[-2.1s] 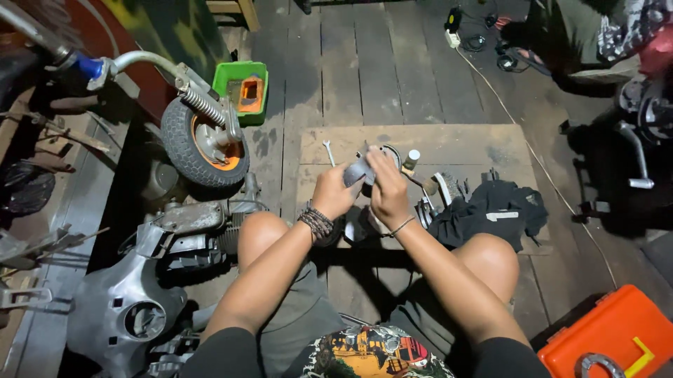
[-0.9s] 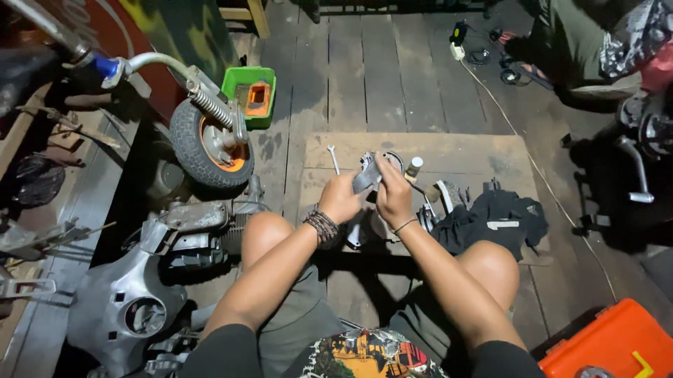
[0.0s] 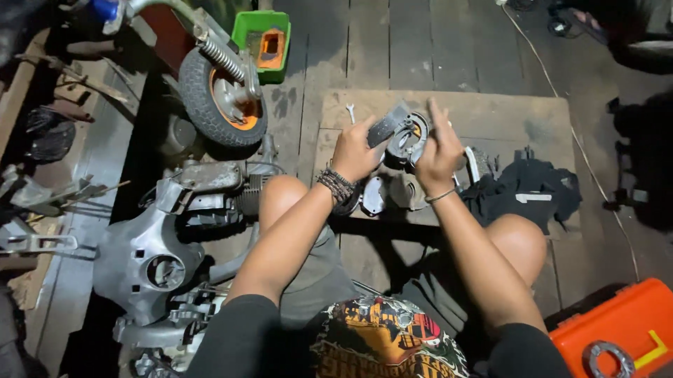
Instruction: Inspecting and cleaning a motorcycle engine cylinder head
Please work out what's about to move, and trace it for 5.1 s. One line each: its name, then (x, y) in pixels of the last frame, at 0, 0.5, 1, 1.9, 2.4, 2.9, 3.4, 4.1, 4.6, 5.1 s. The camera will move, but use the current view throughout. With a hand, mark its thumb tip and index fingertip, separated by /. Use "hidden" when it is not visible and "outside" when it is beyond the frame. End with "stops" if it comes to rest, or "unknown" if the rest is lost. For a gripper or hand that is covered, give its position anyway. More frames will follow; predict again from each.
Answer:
curved grey brake shoe: (385, 127) (380, 146) (384, 146) (390, 139) (378, 148) stops
small piece of sandpaper: (429, 118) (390, 119) (396, 124) (417, 121) (391, 127) (395, 126) (392, 126) (390, 125) (397, 131) (393, 126)
left hand: (391, 142)/(383, 128) (385, 154)/(382, 150) (392, 156)/(381, 153) (396, 156)/(390, 137) (387, 157)/(380, 154) stops
right hand: (436, 135)/(430, 104) (396, 149)/(383, 130) (406, 142)/(397, 121) (428, 141)/(418, 114) (395, 153)/(384, 135) (406, 147)/(396, 126) (402, 149)/(390, 128) (401, 151)/(389, 129) (407, 147)/(398, 124) (401, 150)/(392, 129)

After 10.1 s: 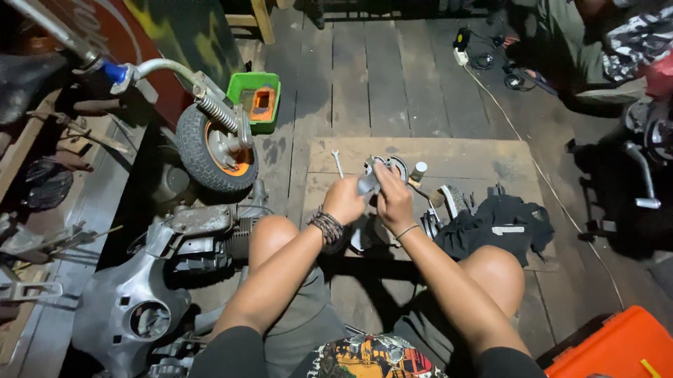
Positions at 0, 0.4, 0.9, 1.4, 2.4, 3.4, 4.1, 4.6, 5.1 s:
right hand: (383, 183)/(374, 165) (384, 183)/(375, 165) (374, 192)/(362, 174) (384, 184)/(375, 165) (389, 182)/(378, 163) (379, 186)/(370, 167) (377, 189)/(367, 169) (380, 191)/(369, 170) (371, 192)/(361, 174)

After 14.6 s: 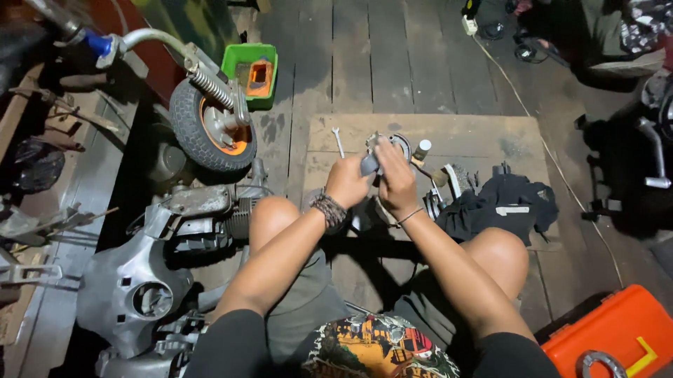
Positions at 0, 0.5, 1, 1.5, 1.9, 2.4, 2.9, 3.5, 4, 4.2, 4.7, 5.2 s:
small piece of sandpaper: (375, 142) (390, 143) (387, 144) (378, 138) (377, 142) (380, 145) (372, 143) (387, 143) (375, 143) (387, 142) (376, 143) (382, 142)
right hand: (385, 166)/(372, 146) (398, 163)/(390, 137) (398, 165)/(385, 142) (388, 164)/(376, 144) (386, 162)/(377, 145) (389, 163)/(379, 143) (381, 168)/(368, 148) (394, 160)/(386, 138) (387, 169)/(373, 145) (393, 164)/(387, 137) (386, 167)/(373, 146) (392, 166)/(382, 140)

